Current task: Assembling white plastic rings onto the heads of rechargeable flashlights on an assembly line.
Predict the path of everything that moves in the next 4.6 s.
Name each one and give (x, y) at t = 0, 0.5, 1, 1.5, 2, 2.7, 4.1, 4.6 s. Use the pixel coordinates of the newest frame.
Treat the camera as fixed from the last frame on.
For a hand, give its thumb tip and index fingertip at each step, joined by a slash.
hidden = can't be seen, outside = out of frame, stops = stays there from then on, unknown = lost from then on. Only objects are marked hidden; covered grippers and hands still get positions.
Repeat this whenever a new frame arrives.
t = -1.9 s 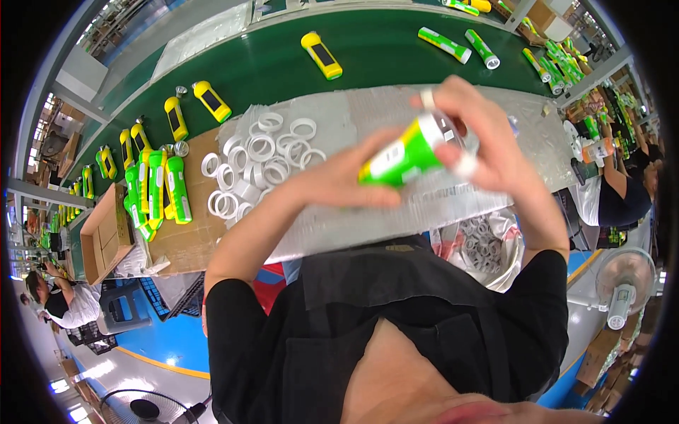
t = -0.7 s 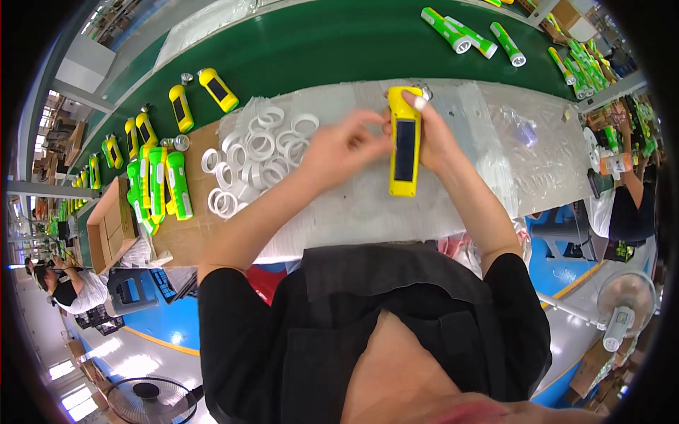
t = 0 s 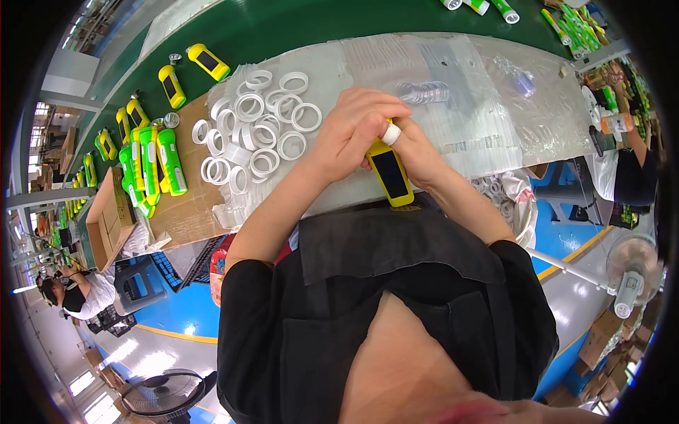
green and yellow flashlight: (389, 167) (446, 148) (419, 146) (387, 150) (377, 144) (379, 140) (370, 97) (371, 101)
white plastic ring: (294, 83) (294, 83) (294, 83) (294, 83) (294, 83) (294, 83) (293, 81) (353, 58)
left hand: (378, 110)/(403, 113) (406, 102)/(403, 73) (401, 112)/(416, 92) (364, 107)/(386, 89) (352, 111)/(370, 88) (363, 115)/(380, 99) (307, 84)/(301, 59) (363, 91)/(357, 69)
right hand: (373, 116)/(356, 118) (462, 101)/(439, 93) (412, 106)/(395, 99) (376, 101)/(359, 101) (362, 108)/(343, 106) (367, 121)/(348, 109) (364, 74)/(354, 59) (364, 71)/(354, 53)

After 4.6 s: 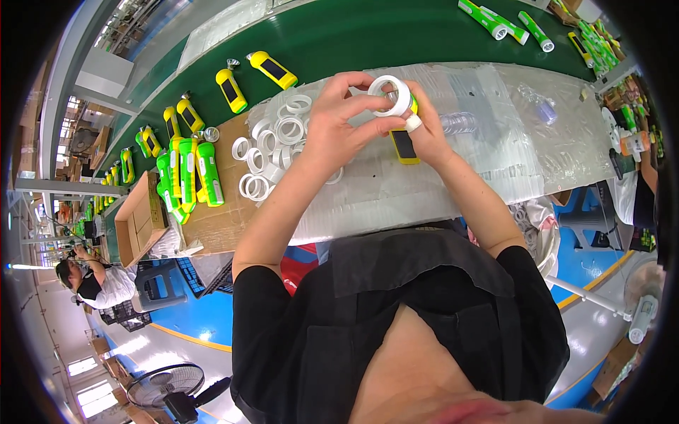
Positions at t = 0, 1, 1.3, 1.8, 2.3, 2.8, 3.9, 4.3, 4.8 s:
green and yellow flashlight: (403, 132) (422, 132) (423, 142) (425, 147) (425, 147) (429, 144) (411, 139) (403, 189) (404, 178)
white plastic ring: (388, 95) (424, 96) (423, 105) (437, 107) (433, 112) (435, 105) (412, 105) (394, 146) (394, 136)
left hand: (396, 125)/(391, 104) (430, 124)/(414, 97) (434, 130)/(415, 104) (442, 129)/(425, 100) (444, 125)/(429, 100) (440, 127)/(422, 101) (424, 125)/(403, 98) (419, 156)/(420, 120) (419, 138)/(430, 112)
right hand: (397, 105)/(388, 87) (432, 119)/(425, 93) (425, 119)/(434, 91) (435, 117)/(434, 93) (433, 119)/(438, 96) (428, 119)/(444, 98) (397, 150)/(405, 116) (394, 214)/(391, 197) (396, 191)/(385, 175)

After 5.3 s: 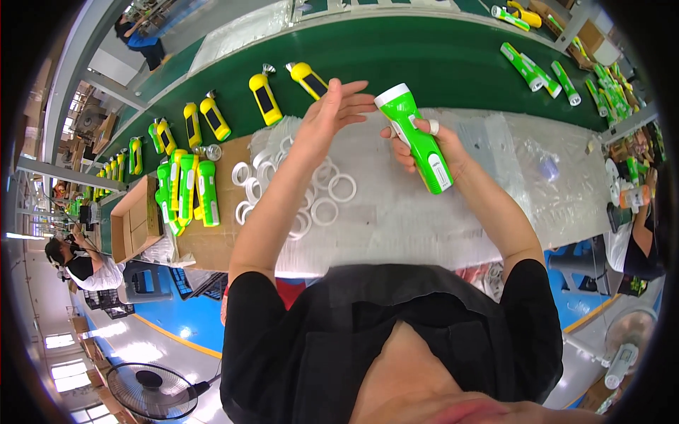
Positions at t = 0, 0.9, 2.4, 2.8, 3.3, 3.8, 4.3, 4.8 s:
green and yellow flashlight: (415, 140) (522, 110) stops
green and yellow flashlight: (311, 82) (392, 105) (451, 248) (439, 246) (401, 255) (395, 198) (397, 203) (407, 209)
white plastic ring: (392, 95) (510, 115) stops
white plastic ring: (342, 188) (342, 188) (342, 188) (342, 188) (342, 188) (342, 186) (379, 162) (411, 174)
left hand: (331, 77)/(365, 84) (401, 136)/(402, 116) (435, 182)/(437, 154) (429, 212)/(444, 187) (388, 219)/(407, 203) (352, 198)/(351, 176) (375, 181)/(376, 164) (401, 201)/(405, 173)
right hand: (417, 116)/(382, 132) (444, 101)/(434, 102) (469, 210)/(452, 194) (442, 213)/(428, 194) (395, 220)/(382, 207) (387, 176)/(383, 155) (383, 182)/(380, 157) (416, 188)/(418, 154)

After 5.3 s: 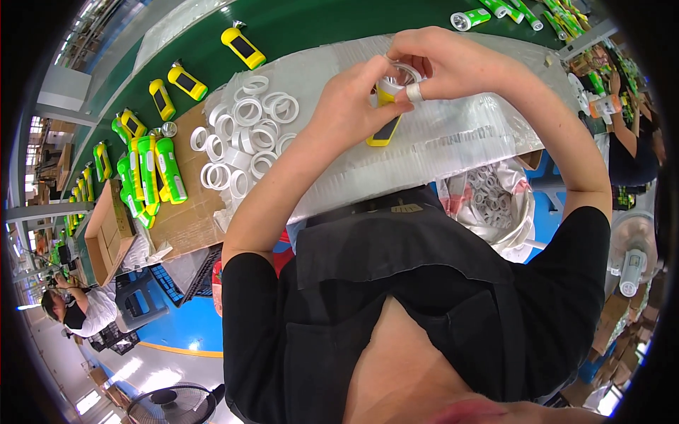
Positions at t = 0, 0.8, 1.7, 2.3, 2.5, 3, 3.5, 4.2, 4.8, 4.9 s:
green and yellow flashlight: (386, 114) (386, 119) (385, 115) (388, 138) (359, 57) (426, 8) (466, 11) stops
green and yellow flashlight: (243, 48) (243, 48) (243, 48) (243, 48) (243, 48) (270, 34) (398, 101) (389, 143) (430, 138) (443, 139)
white plastic ring: (398, 81) (397, 78) (397, 70) (374, 104) (374, 71) (431, 21) (473, 22) stops
left hand: (408, 108)/(395, 76) (409, 99)/(392, 72) (406, 98)/(385, 71) (406, 132)/(412, 85) (389, 87)/(399, 47) (294, 40)/(283, 35) (378, 85)/(375, 67) (349, 82)/(369, 90) (410, 88)/(412, 75) (407, 93)/(403, 73)
right hand: (405, 92)/(403, 67) (392, 87)/(409, 64) (390, 81)/(408, 59) (389, 190)/(371, 171) (359, 66)/(341, 51) outside (381, 73)/(366, 77) (370, 141)/(355, 126) (427, 103)/(409, 92) (444, 103)/(424, 93)

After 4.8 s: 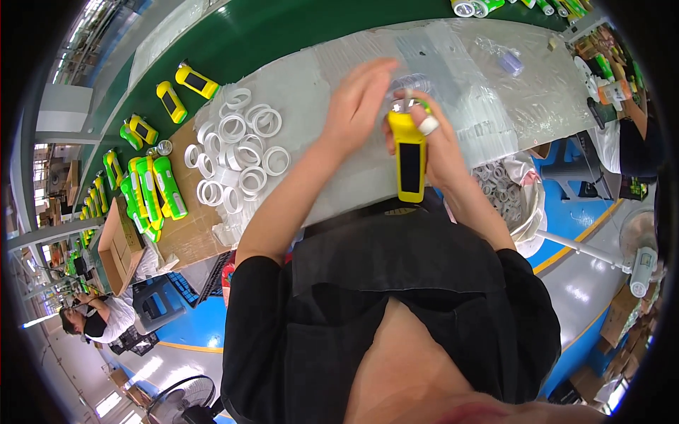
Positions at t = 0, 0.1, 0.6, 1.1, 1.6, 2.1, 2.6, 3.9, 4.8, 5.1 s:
green and yellow flashlight: (410, 152) (423, 152) (403, 148) (341, 164) (324, 162) (331, 160) (336, 119) (332, 128) (351, 119) (383, 132)
white plastic ring: (266, 123) (266, 123) (266, 123) (266, 123) (266, 123) (266, 123) (270, 117) (343, 33) (297, 69) (288, 97)
left hand: (393, 91)/(397, 75) (396, 92)/(391, 71) (387, 115)/(394, 87) (326, 125)/(346, 103) (310, 130)/(329, 96) (324, 125)/(332, 83) (279, 126)/(271, 104) (351, 52)/(345, 48) (307, 77)/(302, 81) (307, 101)/(296, 88)
right hand: (411, 106)/(394, 94) (431, 105)/(411, 93) (398, 111)/(380, 101) (336, 119)/(322, 111) (315, 136)/(303, 121) (329, 119)/(311, 102) (327, 93)/(313, 82) (319, 110)/(307, 81) (323, 118)/(340, 80) (349, 134)/(345, 92)

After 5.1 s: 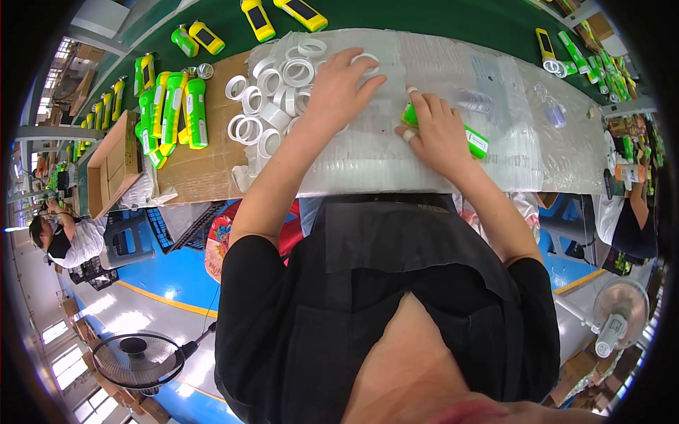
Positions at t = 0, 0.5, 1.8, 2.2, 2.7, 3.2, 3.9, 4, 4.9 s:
green and yellow flashlight: (446, 129) (451, 131) (419, 157) (428, 156) (441, 149) (427, 158) (417, 162) (417, 161) (421, 98)
white plastic ring: (365, 65) (364, 64) (364, 64) (364, 64) (364, 64) (364, 64) (364, 64) (364, 64) (373, 44)
left hand: (380, 76)/(372, 60) (391, 87)/(386, 67) (394, 90)/(414, 79) (418, 119)/(425, 91) (390, 103)/(388, 80) (415, 123)/(430, 108) (419, 142)/(422, 117) (420, 147)/(423, 116) (372, 69)/(366, 60)
right hand: (404, 121)/(416, 82) (415, 130)/(427, 89) (404, 127)/(403, 104) (429, 119)/(414, 101) (445, 112)/(422, 101) (424, 121)/(400, 114) (419, 126)/(389, 119) (417, 127)/(388, 120) (422, 76)/(411, 58)

